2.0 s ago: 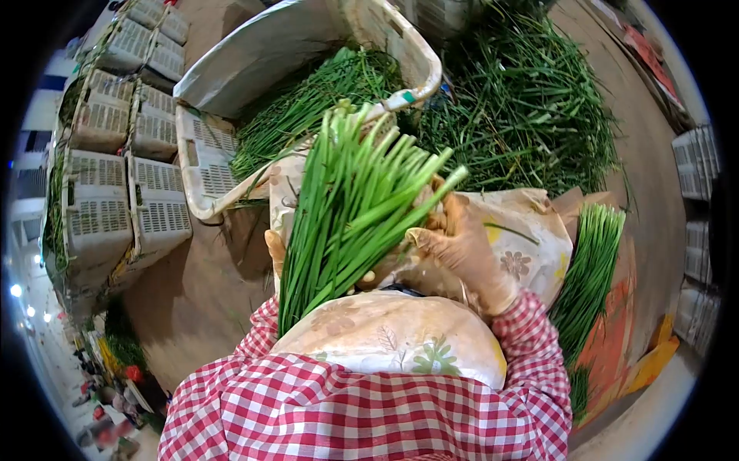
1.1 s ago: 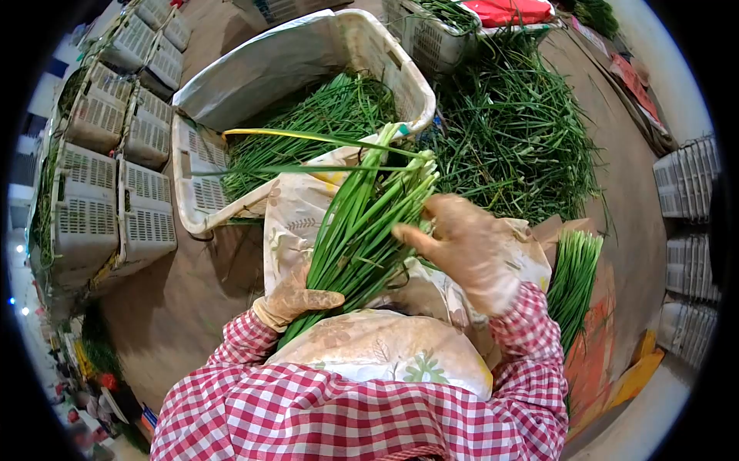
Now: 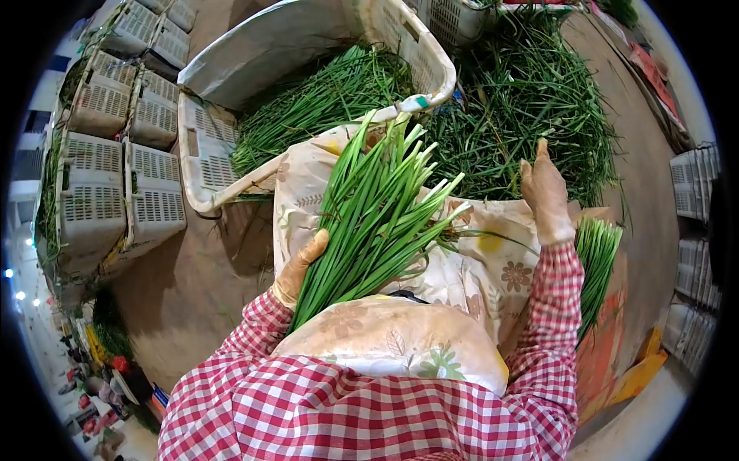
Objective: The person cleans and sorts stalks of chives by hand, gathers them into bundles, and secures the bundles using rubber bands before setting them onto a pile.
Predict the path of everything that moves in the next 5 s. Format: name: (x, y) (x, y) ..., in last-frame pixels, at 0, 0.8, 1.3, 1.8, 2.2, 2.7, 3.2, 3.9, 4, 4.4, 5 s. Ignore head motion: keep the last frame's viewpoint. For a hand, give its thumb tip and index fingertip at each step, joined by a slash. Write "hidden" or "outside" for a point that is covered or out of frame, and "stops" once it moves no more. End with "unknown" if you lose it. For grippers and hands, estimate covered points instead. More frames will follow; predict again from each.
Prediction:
bunch of green chives: (364, 225) (385, 225) (379, 220) (379, 216) (380, 215) (378, 216) (392, 223) (384, 220) (377, 221) (376, 217) (370, 221)
left hand: (321, 232)/(353, 229) (349, 264)/(365, 235) (321, 227)/(354, 228) (328, 226)/(362, 225) (324, 233)/(359, 230) (331, 249)/(366, 233) (329, 244)/(360, 238) (320, 229)/(357, 229) (318, 229)/(353, 227) (328, 217)/(363, 216) (289, 217)/(331, 199)
right hand: (527, 160)/(543, 143) (414, 182)/(421, 164) (498, 263)/(495, 261) (415, 224)/(423, 224) (638, 229)/(632, 206) (408, 211)/(434, 169) (483, 132)/(475, 125) (467, 180)/(469, 189) (482, 181)/(477, 185) (479, 181)/(480, 162) (559, 410)/(529, 396)

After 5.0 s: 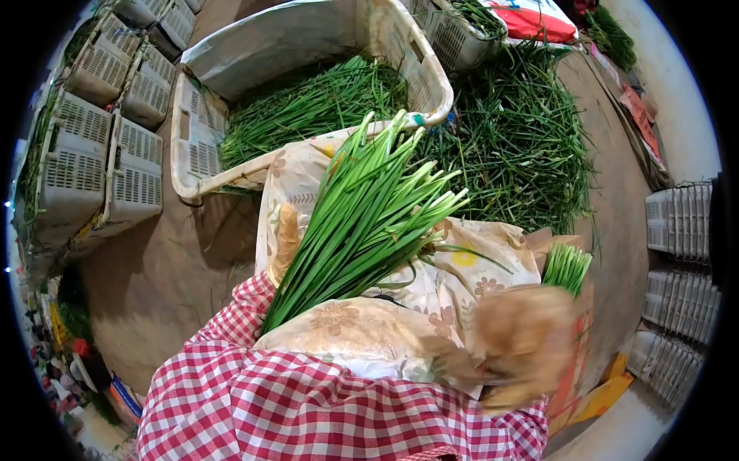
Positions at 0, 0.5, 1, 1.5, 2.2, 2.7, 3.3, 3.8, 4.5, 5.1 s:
bunch of green chives: (360, 225) (382, 219) (396, 241) (390, 236) (385, 237) (401, 255) (383, 242) (375, 236) (349, 228) (350, 233)
broad-leaved weed: hidden hidden (372, 226) (356, 251) (494, 288) hidden hidden hidden hidden hidden
left hand: (283, 211)/(325, 199) (357, 278)/(364, 227) (302, 194)/(324, 183) (319, 282)/(354, 247) (335, 289)/(355, 255) (353, 303)/(371, 259) (341, 302)/(366, 257) (316, 281)/(336, 248) (289, 247)/(318, 245) (288, 264)/(323, 246)
right hand: (549, 392)/(519, 384) (446, 222)/(399, 211) (438, 190)/(395, 184) (581, 159)/(556, 144) (469, 210)/(462, 210) (406, 201)/(389, 160) (424, 246)/(435, 223) (524, 142)/(519, 145) (593, 285)/(566, 289) (419, 185)/(421, 205)

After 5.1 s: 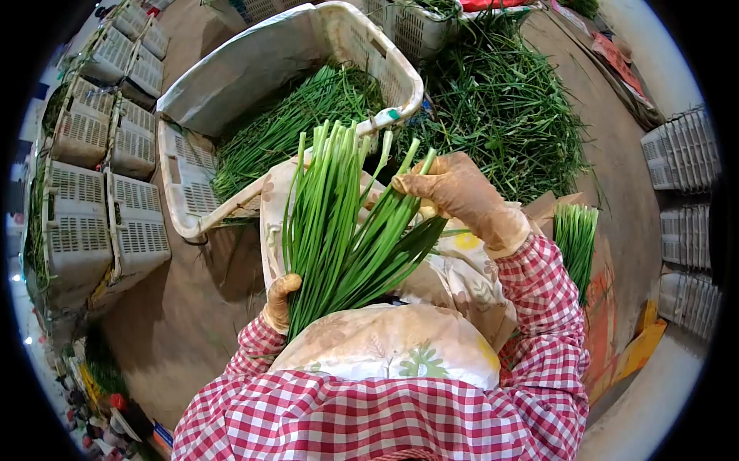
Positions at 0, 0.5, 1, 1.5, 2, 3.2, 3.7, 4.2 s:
bunch of green chives: (344, 240) (345, 240) (361, 238) (331, 229) (337, 229) (353, 238) (382, 245) (356, 255)
left hand: (292, 281)/(323, 257) (295, 288)/(328, 260) (296, 279)/(331, 251) (271, 260)/(301, 237) (275, 259)/(323, 229) (289, 271)/(332, 252) (337, 283)/(352, 263) (293, 256)/(345, 247)
right hand: (398, 179)/(406, 198) (417, 212)/(414, 181) (456, 146)/(419, 96) (569, 122)/(573, 122) (445, 202)/(444, 168) (444, 202)/(435, 188) (443, 107)/(438, 97) (365, 226)/(365, 221)

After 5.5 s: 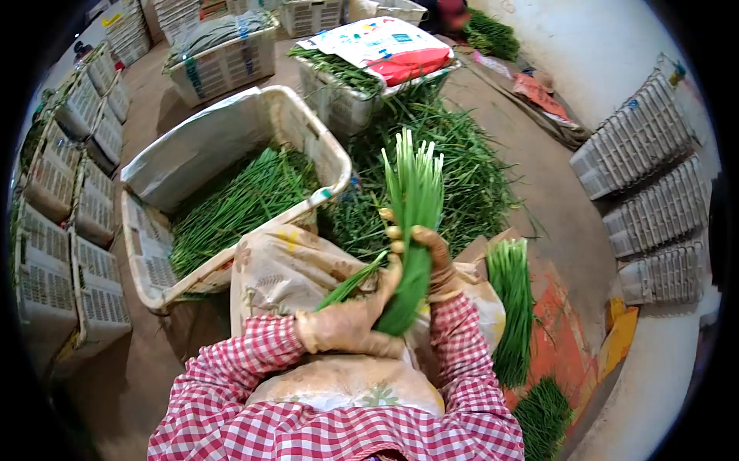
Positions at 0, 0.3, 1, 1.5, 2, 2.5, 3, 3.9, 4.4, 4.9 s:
bunch of green chives: (413, 230) (462, 261) (377, 282) (386, 269) (343, 280) (337, 280) (351, 286) (382, 315) (571, 268) (502, 269)
small handful of chive stalks: (346, 288) (346, 288) (346, 288) (346, 288) (352, 279) (414, 191) (365, 258) hidden hidden hidden
left hand: (402, 353)/(396, 265) (336, 242)/(374, 238) (357, 221)/(389, 203) (381, 195)/(413, 196) (313, 221)/(324, 231) (310, 213)/(340, 204) (339, 222)/(363, 215) (349, 204)/(361, 172) (571, 275)/(583, 246) (513, 361)/(507, 364)
right hand: (417, 231)/(389, 215) (455, 275)/(440, 254) (394, 278)/(403, 279) (407, 204)/(408, 164) (358, 266)/(368, 291) (434, 224)/(438, 226) (372, 274)/(371, 269) (441, 216)/(453, 198) (515, 284)/(569, 250) outside/(565, 447)

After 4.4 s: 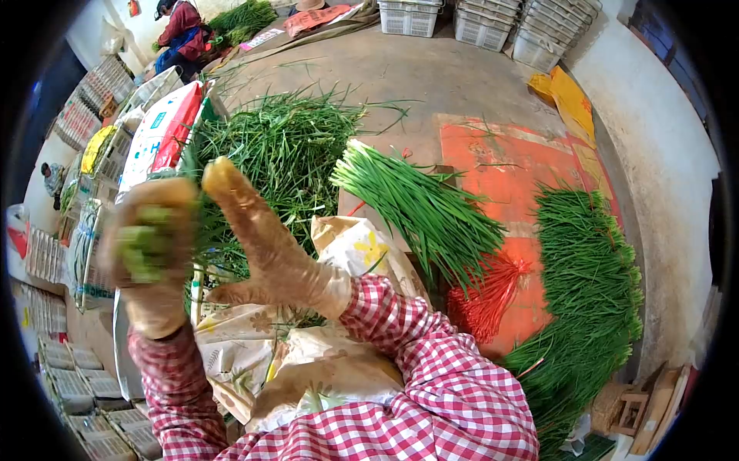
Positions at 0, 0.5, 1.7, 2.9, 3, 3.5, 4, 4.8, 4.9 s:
bunch of green chives: (156, 240) (290, 215) (249, 222) (306, 212) (307, 208) (316, 191) (301, 219) (317, 214) (323, 212)
left hand: (166, 238)/(162, 198) (407, 264)/(399, 275) (288, 220)/(285, 210) (334, 179)/(329, 177) (342, 176)/(343, 162) (362, 163)/(358, 157) (322, 189)/(323, 180) (337, 170)/(337, 177) (341, 164)/(341, 171)
right hand: (208, 265)/(217, 179) (582, 330)/(561, 312) (394, 159)/(397, 159) (400, 161)/(397, 167) (393, 166)/(392, 172) (411, 167)/(412, 171) (325, 151)/(328, 132) (374, 176)/(389, 155) (375, 175)/(390, 155)

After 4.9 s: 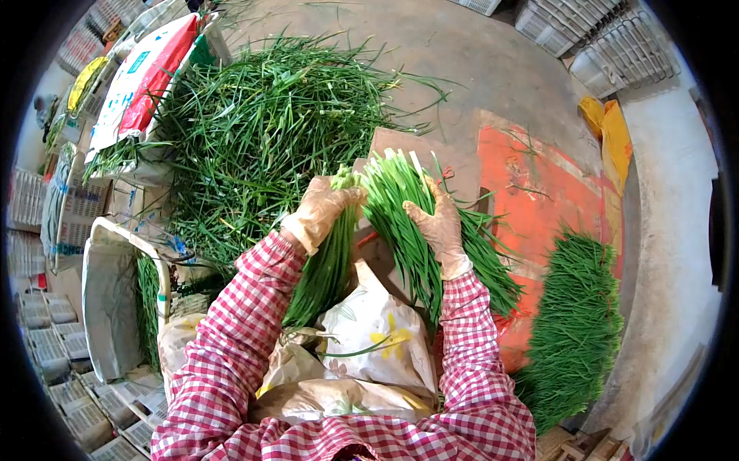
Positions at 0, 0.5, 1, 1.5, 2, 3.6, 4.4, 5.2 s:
bunch of green chives: (326, 259) (354, 244) (252, 234) (83, 195) (355, 382) (484, 279) (358, 347) (323, 365)
left hand: (364, 192)/(362, 199) (386, 177)/(385, 177) (222, 128)/(221, 129) unknown
right hand: (404, 206)/(429, 178) (395, 214)/(425, 179) (401, 212)/(425, 181) (405, 196)/(427, 158) outside/(255, 209) (466, 264)/(475, 235) (334, 312)/(373, 243) (310, 295)/(312, 282)

